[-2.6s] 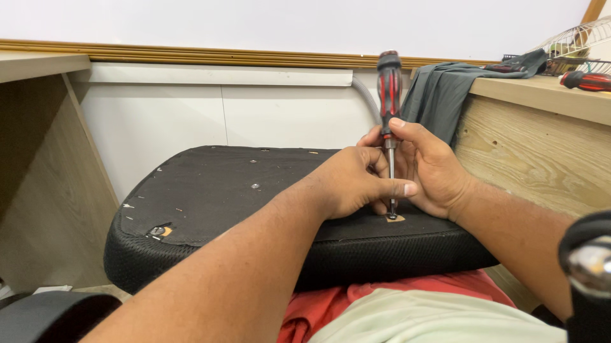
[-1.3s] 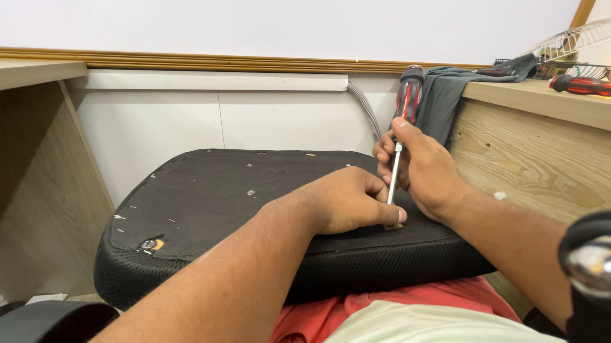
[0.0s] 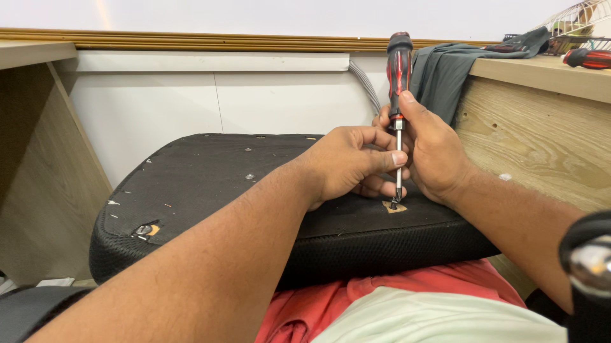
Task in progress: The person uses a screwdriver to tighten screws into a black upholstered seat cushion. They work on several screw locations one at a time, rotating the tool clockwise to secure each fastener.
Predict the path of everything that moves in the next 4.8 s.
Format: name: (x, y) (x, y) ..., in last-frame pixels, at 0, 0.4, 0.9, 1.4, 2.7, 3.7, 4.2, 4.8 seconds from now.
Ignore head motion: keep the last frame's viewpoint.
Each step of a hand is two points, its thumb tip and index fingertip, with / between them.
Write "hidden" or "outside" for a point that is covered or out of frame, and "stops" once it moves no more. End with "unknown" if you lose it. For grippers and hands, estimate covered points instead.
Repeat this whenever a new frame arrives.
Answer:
small black screw: (394, 203) (395, 204) (395, 205) (393, 205) (395, 206) (393, 210) (393, 217) (395, 217)
left hand: (404, 153)/(404, 157) (401, 153)/(401, 154) (407, 164)/(409, 157) (411, 153)/(408, 164) (409, 163)/(407, 166) (413, 168)/(393, 173) (413, 178)/(397, 185) (407, 164)/(406, 176)
right hand: (410, 93)/(384, 121) (414, 91)/(383, 120) (403, 96)/(375, 127) (401, 98)/(367, 125) (399, 87)/(360, 129) (403, 107)/(372, 132) (401, 112)/(364, 142) (405, 95)/(359, 135)

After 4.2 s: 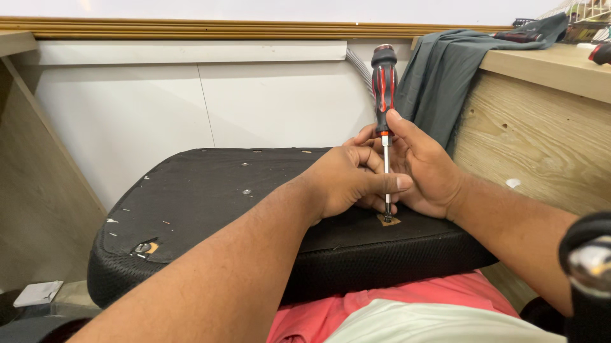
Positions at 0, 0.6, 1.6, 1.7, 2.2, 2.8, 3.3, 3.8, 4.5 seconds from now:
red and black screwdriver: (384, 118) (392, 120) (392, 120) (395, 120) (405, 126) (421, 117) (419, 117) stops
small black screw: (388, 218) (389, 219) (386, 216) (387, 216) (388, 212) (398, 190) hidden hidden hidden
left hand: (406, 180)/(391, 187) (400, 167)/(399, 179) (407, 170)/(401, 182) (406, 174)/(393, 183) (409, 197)/(402, 187) (405, 204)/(391, 207) stops
right hand: (395, 116)/(359, 145) (398, 101)/(353, 140) (393, 109)/(354, 144) (394, 110)/(354, 143) (402, 105)/(368, 140) (402, 109)/(412, 143) (399, 108)/(409, 143) (403, 102)/(409, 143) (396, 103)/(404, 144)

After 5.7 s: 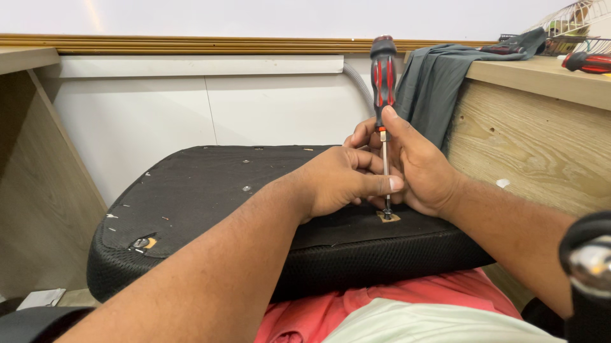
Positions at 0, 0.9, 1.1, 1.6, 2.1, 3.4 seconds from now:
left hand: (399, 185)/(392, 189) (408, 196)/(386, 204) (404, 191)/(378, 204) (408, 186)/(395, 202) (402, 188)/(381, 199) (407, 187)/(381, 195)

